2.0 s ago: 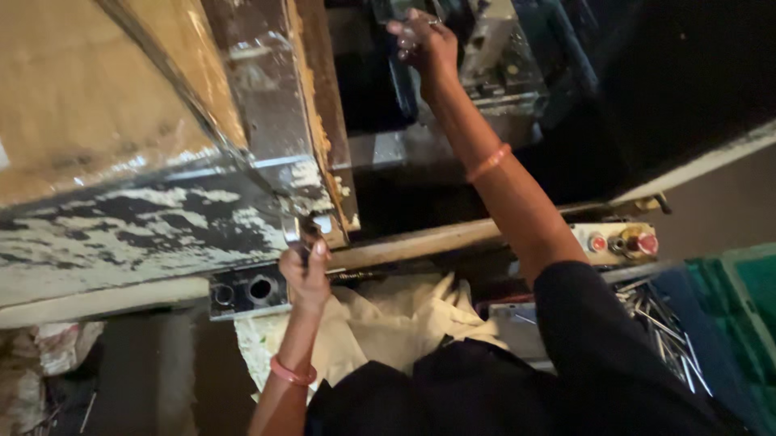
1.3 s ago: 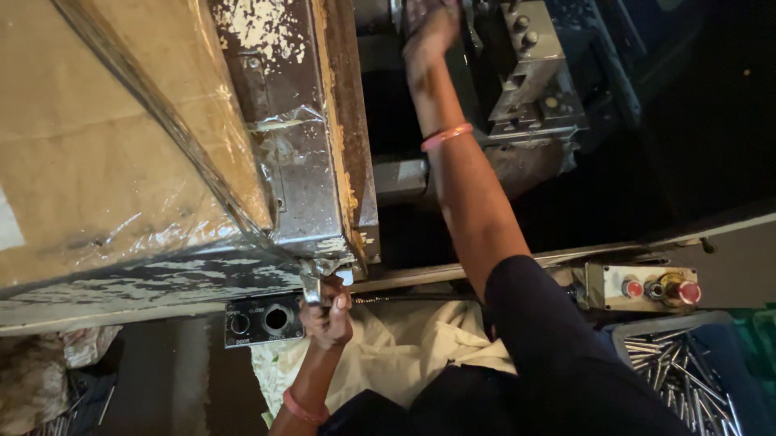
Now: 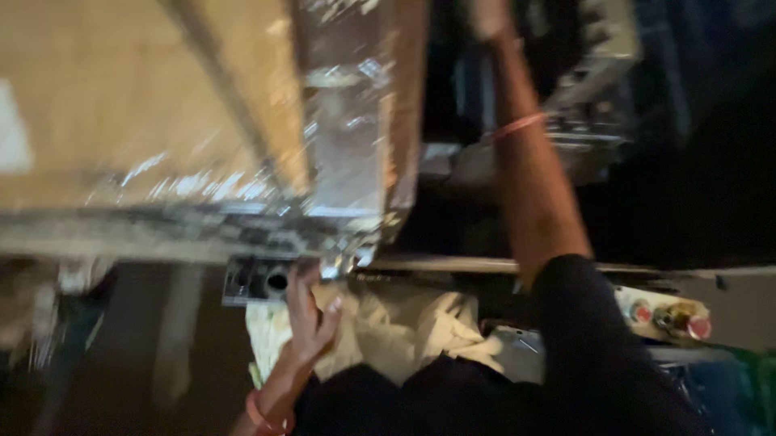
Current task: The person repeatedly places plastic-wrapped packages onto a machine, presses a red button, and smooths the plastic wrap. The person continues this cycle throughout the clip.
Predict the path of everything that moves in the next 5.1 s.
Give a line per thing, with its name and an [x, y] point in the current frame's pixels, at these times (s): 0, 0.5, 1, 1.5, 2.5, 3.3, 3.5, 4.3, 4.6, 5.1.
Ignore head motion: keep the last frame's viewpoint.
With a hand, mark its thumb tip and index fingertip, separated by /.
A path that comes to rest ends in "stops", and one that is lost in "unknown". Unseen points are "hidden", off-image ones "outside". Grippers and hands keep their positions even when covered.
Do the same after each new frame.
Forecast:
sliding machine door covered with cardboard and plastic: [170, 127] [170, 127] [170, 127] [170, 127] [196, 86] [321, 158] [379, 144] [436, 148] [483, 114] [483, 114]
short steel rod: hidden hidden hidden hidden [471, 59] [698, 312] hidden hidden hidden hidden
left hand: [331, 292]/[327, 272] [257, 248]/[243, 256] [246, 270]/[250, 284] [246, 268]/[252, 278] [324, 258]/[310, 230] [361, 234]/[311, 186] [456, 268]/[415, 209] [675, 318]/[679, 247] [539, 212]/[541, 149] [402, 121]/[375, 50]

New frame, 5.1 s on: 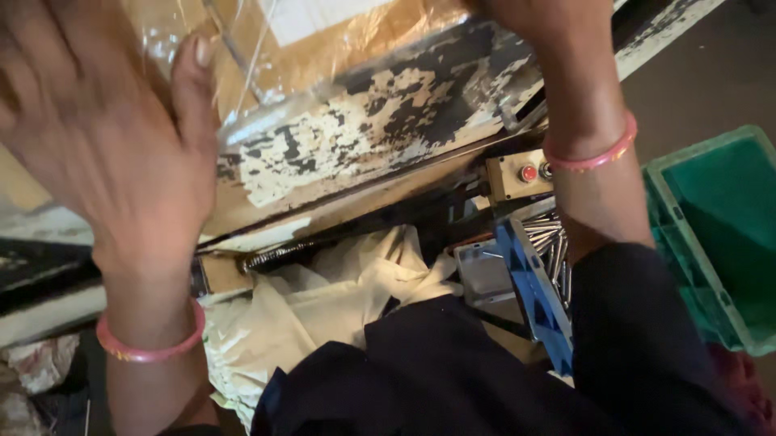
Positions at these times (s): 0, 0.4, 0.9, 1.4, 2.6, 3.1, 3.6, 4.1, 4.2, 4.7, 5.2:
left hand: [178, 95]/[78, 22] [214, 59]/outside [231, 71]/outside [240, 77]/outside [241, 90]/outside [245, 96]/outside [239, 90]/outside stops

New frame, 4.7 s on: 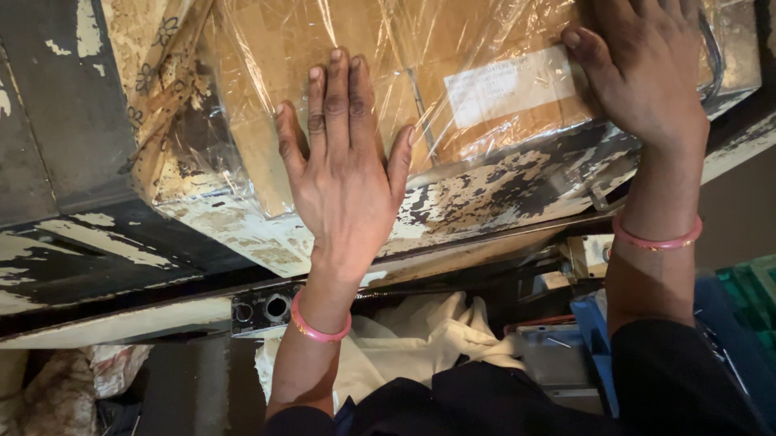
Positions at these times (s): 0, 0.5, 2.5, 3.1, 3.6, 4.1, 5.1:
sliding machine door covered with cardboard and plastic: [420, 99] [420, 99] [420, 99] [417, 146] [416, 171] [376, 170] [151, 142]
short steel rod: hidden hidden hidden hidden [626, 281] [650, 251] [410, 24]
left hand: [408, 123]/[352, 62] [406, 124]/[353, 60] [485, 207]/[484, 164] unknown

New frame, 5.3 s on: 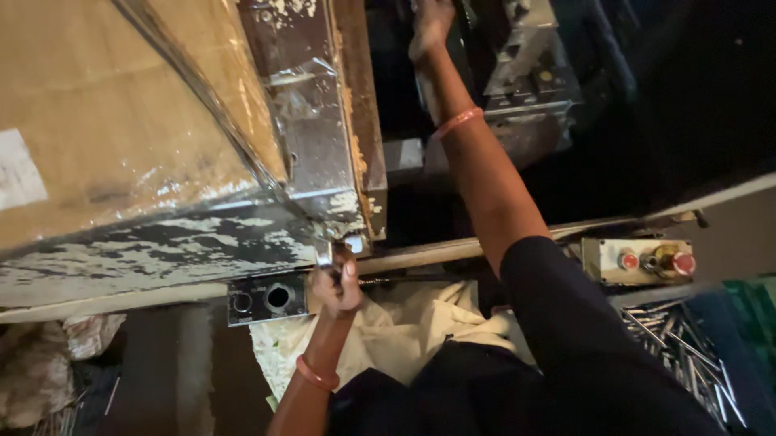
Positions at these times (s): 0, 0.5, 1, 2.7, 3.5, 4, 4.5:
sliding machine door covered with cardboard and plastic: [158, 139] [148, 147] [144, 153] [153, 163] [153, 163] [153, 163] [250, 155]
left hand: [347, 262]/[346, 262] [347, 270]/[347, 268] [346, 273]/[345, 267] [244, 331]/[237, 335] [233, 325]/[234, 346] [256, 291]/[239, 292] [316, 247]/[281, 230]

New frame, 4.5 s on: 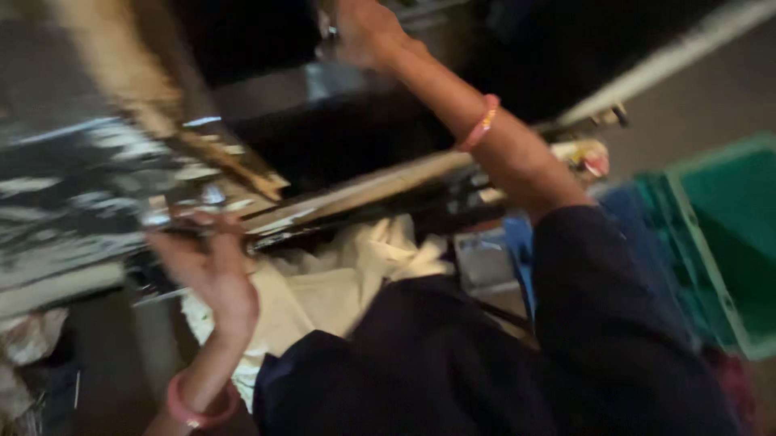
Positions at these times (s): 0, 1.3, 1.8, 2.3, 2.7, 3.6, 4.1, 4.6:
sliding machine door covered with cardboard and plastic: [79, 121] [280, 102] [247, 14] stops
left hand: [227, 221]/[177, 209] [525, 165]/[494, 129] [505, 126]/[514, 55] [215, 25]/outside [224, 33]/outside [233, 38]/outside stops
right hand: [329, 49]/[337, 31] [707, 167]/[729, 166] [654, 9]/outside unknown

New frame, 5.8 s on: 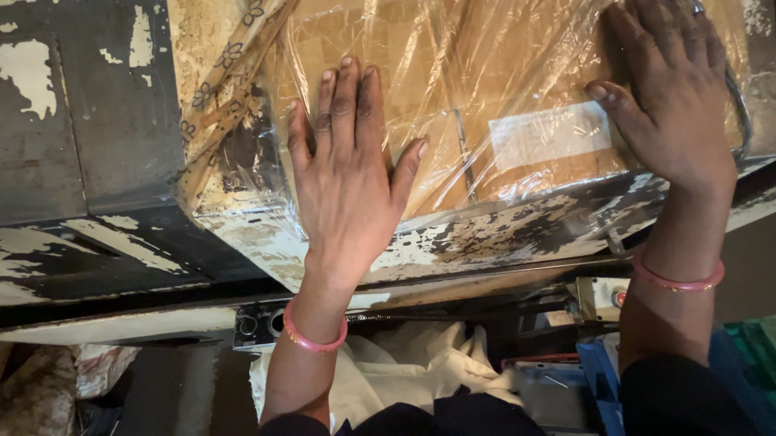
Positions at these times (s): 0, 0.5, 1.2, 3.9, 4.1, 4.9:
sliding machine door covered with cardboard and plastic: [461, 131] [461, 131] [461, 131] [447, 208] [428, 207] [325, 201]
left hand: [421, 140]/[364, 71] [421, 139]/[364, 71] [422, 137]/[366, 69] [661, 246]/[642, 230] unknown
right hand: [598, 87]/[624, 16] [598, 85]/[623, 13] [600, 82]/[625, 9] [621, 348]/[634, 346] [629, 359]/[637, 360] [585, 247]/[573, 244]

